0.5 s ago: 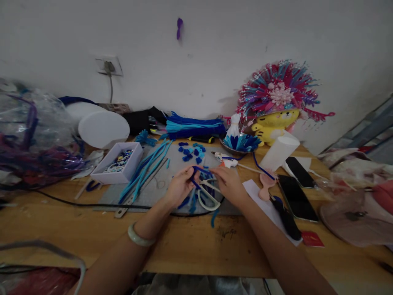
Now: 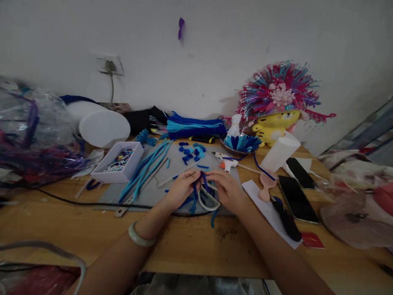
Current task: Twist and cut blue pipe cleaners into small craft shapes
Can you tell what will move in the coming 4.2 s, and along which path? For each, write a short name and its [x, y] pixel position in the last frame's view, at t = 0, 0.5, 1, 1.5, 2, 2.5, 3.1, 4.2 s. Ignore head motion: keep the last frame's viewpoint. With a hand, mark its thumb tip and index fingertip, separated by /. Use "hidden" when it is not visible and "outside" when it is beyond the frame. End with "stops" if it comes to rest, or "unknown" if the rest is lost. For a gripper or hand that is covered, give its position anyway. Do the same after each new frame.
dark blue pipe cleaner: [203, 177] [199, 184] [197, 188] [203, 177] [205, 177] [207, 179] [203, 180] [204, 173]
right hand: [215, 183]/[203, 182] [205, 191]/[200, 188] [202, 193]/[196, 191] [213, 179]/[208, 177] [210, 181]/[206, 180] [211, 182]/[206, 180] [212, 180]/[208, 180] [211, 177]/[210, 176]

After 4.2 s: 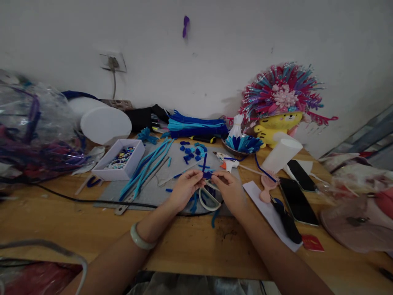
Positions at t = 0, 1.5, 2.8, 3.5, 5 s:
dark blue pipe cleaner: [206, 173] [208, 179] [199, 185] [197, 182] [209, 179]
left hand: [205, 174]/[202, 177] [208, 179]/[205, 185] [202, 172]/[199, 179] [198, 168]/[195, 171] [204, 178]/[202, 178]
right hand: [212, 177]/[211, 176] [206, 188]/[205, 184] [199, 195]/[203, 199] [199, 191]/[200, 193] [212, 179]/[211, 180]

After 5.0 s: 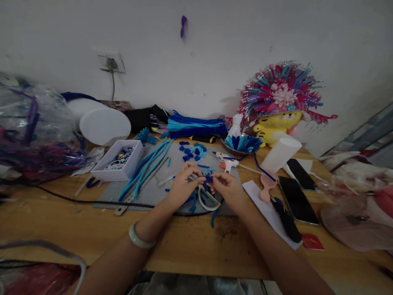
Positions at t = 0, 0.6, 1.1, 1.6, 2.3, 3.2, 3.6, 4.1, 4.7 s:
left hand: [204, 178]/[201, 178] [201, 178]/[206, 179] [205, 179]/[205, 179] [202, 178]/[202, 175] [208, 180]/[209, 174] [207, 180]/[211, 175] [204, 180]/[205, 175] [205, 181]/[202, 178] [204, 177]/[201, 176]

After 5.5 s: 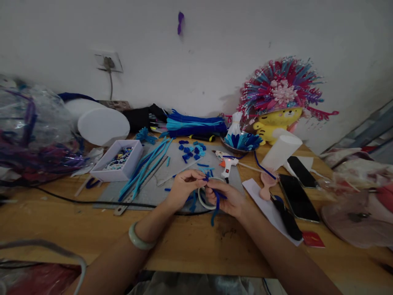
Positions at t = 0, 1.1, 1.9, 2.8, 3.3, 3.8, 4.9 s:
dark blue pipe cleaner: [215, 193] [212, 186] [208, 182] [208, 177] [207, 178] [206, 179] [207, 174]

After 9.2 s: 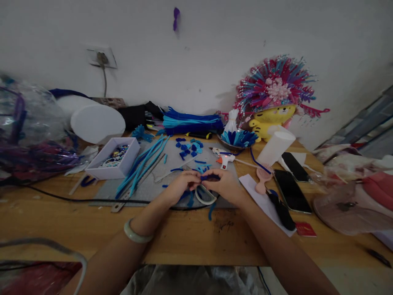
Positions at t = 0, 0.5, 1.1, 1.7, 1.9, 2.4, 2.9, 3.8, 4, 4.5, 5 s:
dark blue pipe cleaner: [204, 178] [204, 174] [202, 173] [204, 173] [203, 174] [203, 177] [204, 172] [204, 176] [206, 172] [206, 167] [204, 175]
left hand: [200, 181]/[200, 183] [207, 174]/[204, 177] [203, 173]/[202, 172] [203, 176]/[201, 173] [206, 176]/[204, 174] [202, 177]/[203, 177] [204, 175]/[203, 172] [204, 175]/[202, 181] [203, 172]/[201, 176] [204, 174]/[201, 174] [204, 176]/[203, 179]
right hand: [203, 183]/[201, 178] [206, 173]/[203, 172] [205, 175]/[205, 176] [208, 174]/[209, 176] [206, 175]/[207, 180] [207, 178]/[207, 181] [204, 174]/[203, 176] [203, 177]/[201, 178] [207, 171]/[206, 170] [212, 170]/[211, 167] [206, 180]/[205, 182]

